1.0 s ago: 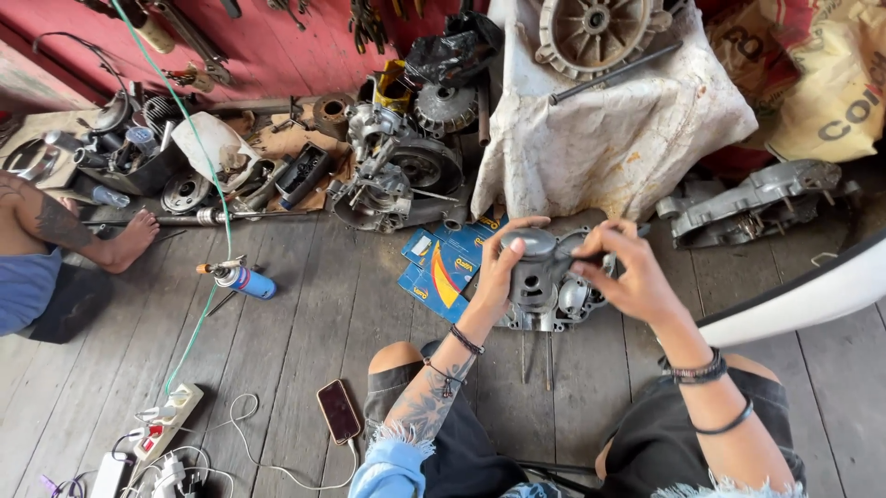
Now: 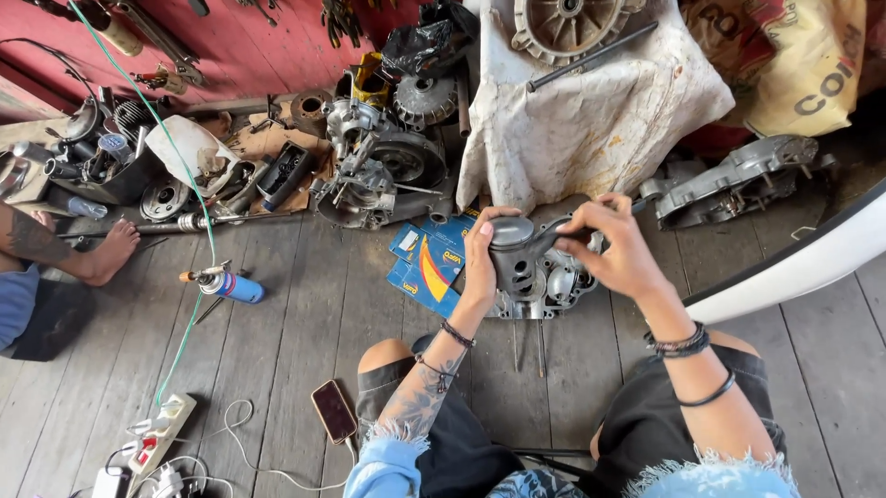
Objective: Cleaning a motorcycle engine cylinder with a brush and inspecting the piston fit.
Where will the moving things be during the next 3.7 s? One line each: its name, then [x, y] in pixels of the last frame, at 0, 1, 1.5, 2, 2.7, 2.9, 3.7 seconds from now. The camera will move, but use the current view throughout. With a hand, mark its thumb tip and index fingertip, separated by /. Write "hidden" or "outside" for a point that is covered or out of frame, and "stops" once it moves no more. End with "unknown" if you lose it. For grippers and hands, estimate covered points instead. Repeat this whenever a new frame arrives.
silver metal piston: [516, 257] [462, 242] [486, 251] [522, 259] [515, 257] [514, 255] [502, 251]
long dark metal file: [570, 232] [742, 174] [720, 262] [578, 281] [578, 277] [577, 277] [573, 288]
left hand: [485, 221]/[517, 211] [431, 227]/[466, 217] [459, 225]/[492, 225] [501, 219]/[523, 219] [481, 221]/[501, 219] [484, 224]/[500, 220] [504, 233]/[493, 209]
right hand: [556, 248]/[565, 235] [733, 163]/[733, 173] [734, 191]/[732, 202] [557, 279]/[553, 271] [562, 272]/[562, 268] [555, 275]/[560, 273] [549, 280]/[553, 278]

